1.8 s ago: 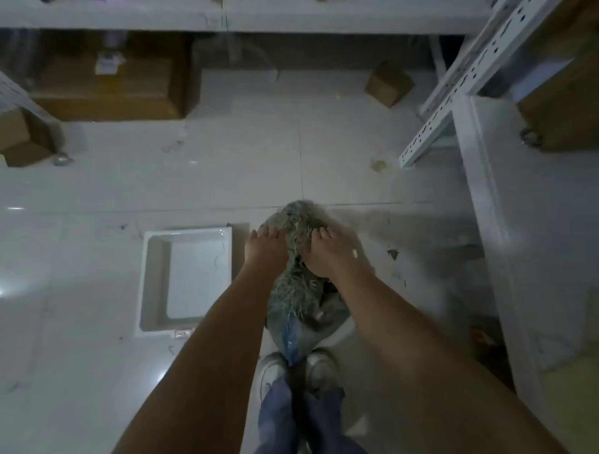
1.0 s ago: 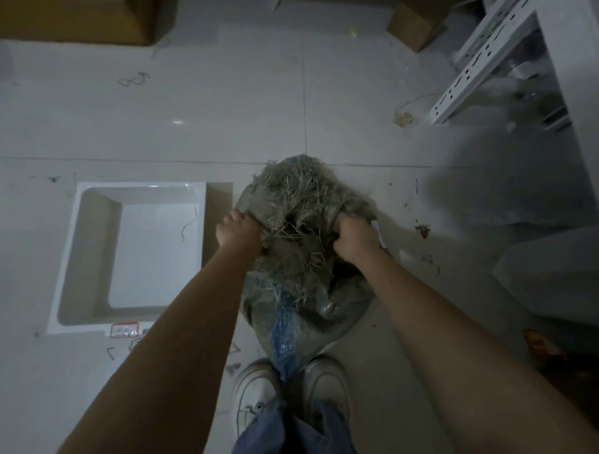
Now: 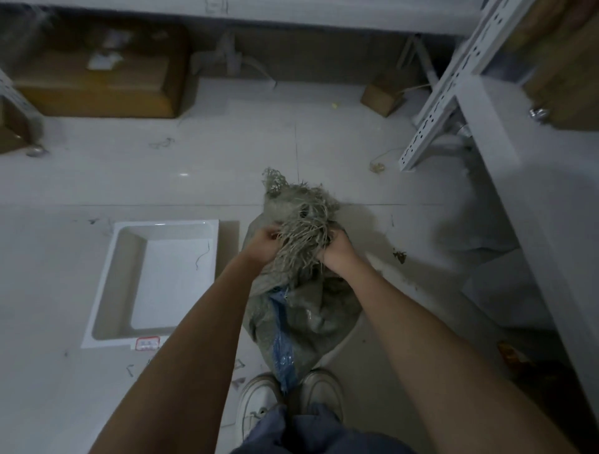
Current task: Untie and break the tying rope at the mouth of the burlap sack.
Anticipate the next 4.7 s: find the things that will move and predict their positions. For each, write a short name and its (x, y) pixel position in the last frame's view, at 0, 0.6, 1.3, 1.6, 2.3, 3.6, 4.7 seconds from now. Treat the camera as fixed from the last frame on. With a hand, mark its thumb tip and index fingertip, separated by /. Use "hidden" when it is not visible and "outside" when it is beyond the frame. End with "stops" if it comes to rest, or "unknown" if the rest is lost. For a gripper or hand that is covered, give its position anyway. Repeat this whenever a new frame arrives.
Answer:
grey-green woven burlap sack with blue stripe: (299, 281) (319, 276) (335, 241) (310, 234) (318, 214) (314, 239) (314, 233)
short thin white tying rope: hidden hidden hidden hidden hidden (358, 173) (340, 178)
left hand: (286, 243)/(290, 231) (288, 207)/(306, 216) (365, 200)/(336, 170) (338, 161)/(299, 162) (333, 188)/(339, 174) (327, 156)/(283, 175) (335, 179)/(342, 163)
right hand: (313, 250)/(311, 239) (347, 192)/(346, 189) (399, 152)/(385, 146) (349, 182)/(352, 174) (351, 186)/(352, 155) (329, 182)/(341, 168) (342, 184)/(336, 176)

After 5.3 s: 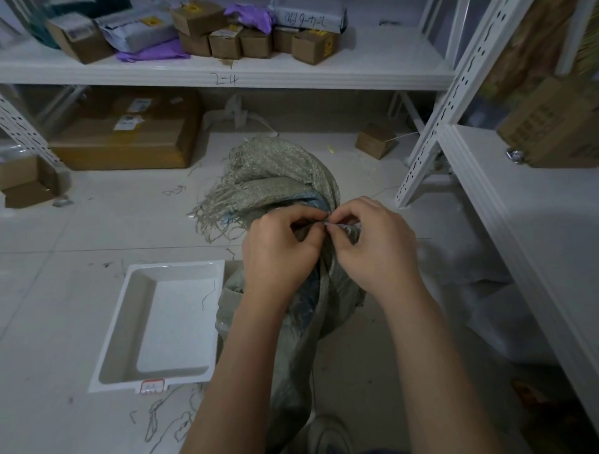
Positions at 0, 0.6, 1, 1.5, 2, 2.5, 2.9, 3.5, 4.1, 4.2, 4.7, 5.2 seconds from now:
grey-green woven burlap sack with blue stripe: (304, 276) (307, 271) (311, 272) (315, 271) (320, 272) (318, 273) (318, 259) (302, 317) (299, 315) (299, 320) (301, 311) (301, 311)
short thin white tying rope: (326, 222) (331, 219) (327, 214) (332, 215) (323, 207) (328, 205) (329, 210) (307, 292) (291, 280) (286, 283) (264, 294) (203, 292)
left hand: (322, 222)/(331, 214) (331, 219)/(332, 212) (312, 218)/(320, 214) (325, 215)/(327, 213) (304, 206)/(310, 208) (319, 211)/(327, 209) (324, 218)/(330, 214) (303, 296)/(305, 292) (287, 279)/(289, 274) (280, 279)/(283, 273) (243, 283)/(243, 279) (193, 291)/(185, 291)
right hand: (329, 222)/(328, 220) (334, 222)/(330, 217) (339, 217)/(333, 212) (332, 219)/(331, 211) (343, 213)/(340, 212) (348, 210)/(344, 209) (338, 213)/(338, 209) (310, 291)/(311, 287) (298, 305)/(298, 287) (301, 307)/(302, 292) (276, 295)/(277, 290) (206, 266)/(209, 262)

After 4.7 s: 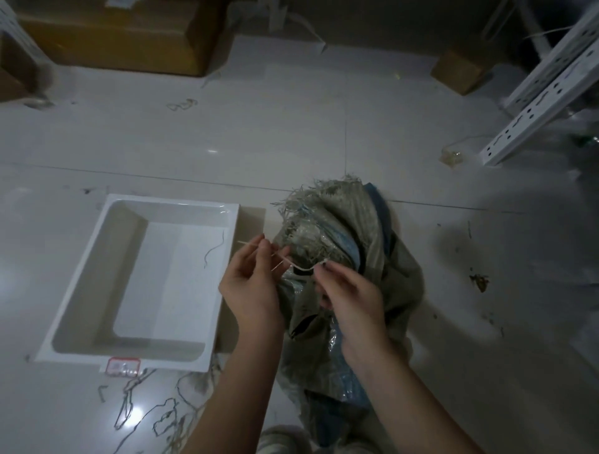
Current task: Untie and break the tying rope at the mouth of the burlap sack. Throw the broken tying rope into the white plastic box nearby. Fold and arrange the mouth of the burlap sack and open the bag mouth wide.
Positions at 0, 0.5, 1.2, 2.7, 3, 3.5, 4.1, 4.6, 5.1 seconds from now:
grey-green woven burlap sack with blue stripe: (342, 300) (342, 300) (342, 300) (386, 297) (495, 435) (471, 419) (474, 386) (503, 373) (529, 380)
short thin white tying rope: (296, 265) (198, 248) hidden hidden hidden hidden (166, 331) stops
left hand: (264, 243)/(265, 237) (186, 244)/(173, 242) (158, 327)/(150, 318) (379, 33)/(426, 129) outside (400, 220)/(353, 253) unknown
right hand: (315, 270)/(316, 262) (208, 209)/(214, 203) (182, 307)/(180, 304) (526, 99)/(438, 161) outside/(552, 135) outside outside outside outside

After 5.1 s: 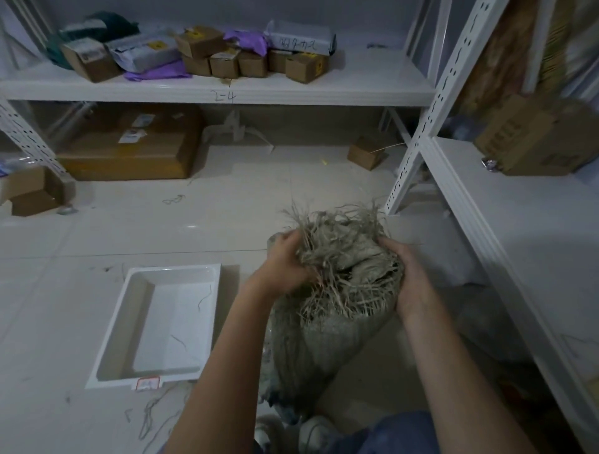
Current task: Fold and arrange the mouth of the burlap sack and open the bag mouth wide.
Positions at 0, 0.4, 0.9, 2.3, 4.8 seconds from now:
grey-green woven burlap sack with blue stripe: (328, 304) (320, 330) (299, 330) (300, 342) (296, 330)
left hand: (318, 272)/(312, 236) (287, 253)/(295, 248) (276, 292)/(263, 245) (283, 304)/(278, 300) (266, 353)/(272, 332)
right hand: (369, 237)/(356, 244) (315, 242)/(355, 225) (353, 267)/(343, 263) (324, 325)/(356, 325) (332, 306)/(338, 296)

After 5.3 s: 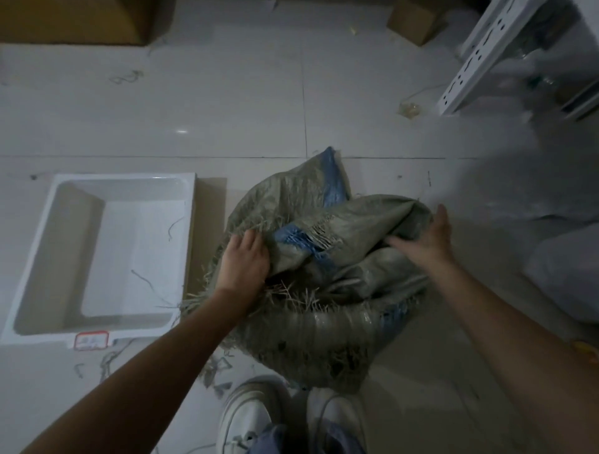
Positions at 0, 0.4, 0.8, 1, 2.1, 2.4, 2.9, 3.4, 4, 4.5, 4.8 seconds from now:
grey-green woven burlap sack with blue stripe: (314, 271) (316, 276) (315, 290) (320, 293) (304, 281) (301, 275) (293, 273) (302, 280) (304, 270) (307, 277) (307, 285)
left hand: (260, 265)/(261, 238) (237, 213)/(237, 224) (238, 237)/(255, 252) (240, 227)/(210, 211) (267, 334)/(278, 322) (263, 318)/(271, 281) (278, 357)/(270, 346) (275, 335)/(294, 317) (284, 331)/(288, 312) (281, 242)/(265, 215) (266, 220)/(269, 226)
right hand: (388, 235)/(438, 210) (419, 214)/(404, 218) (408, 252)/(392, 255) (437, 227)/(433, 227) (342, 352)/(337, 327) (366, 293)/(351, 290) (331, 347)/(330, 339) (361, 339)/(356, 307) (343, 304)/(343, 272) (329, 233)/(327, 232) (339, 226)/(334, 232)

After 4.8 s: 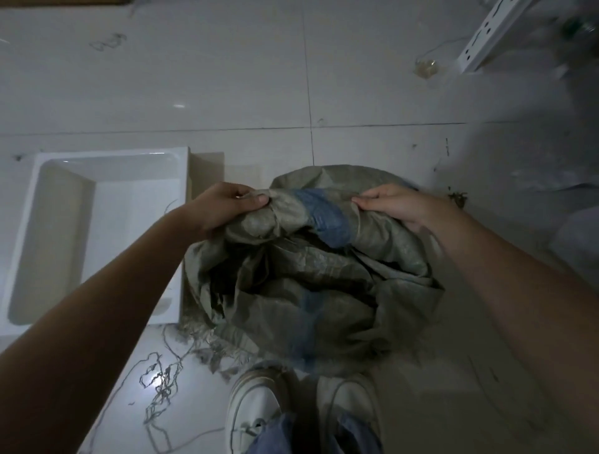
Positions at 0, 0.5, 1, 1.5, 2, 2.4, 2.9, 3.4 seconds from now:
grey-green woven burlap sack with blue stripe: (314, 267) (325, 264) (321, 257) (325, 276) (337, 261) (340, 251) (326, 236) (323, 242)
left hand: (267, 198)/(270, 204) (261, 185)/(254, 179) (266, 247)/(280, 189) (279, 270)/(282, 257) (282, 206)/(312, 192) (291, 220)/(308, 184) (259, 287)/(269, 229) (296, 251)/(321, 215)
right hand: (348, 202)/(342, 208) (304, 281)/(311, 266) (360, 329)/(329, 287) (359, 232)/(344, 218) (360, 335)/(337, 264) (389, 316)/(363, 274) (389, 245)/(368, 179) (358, 303)/(343, 243)

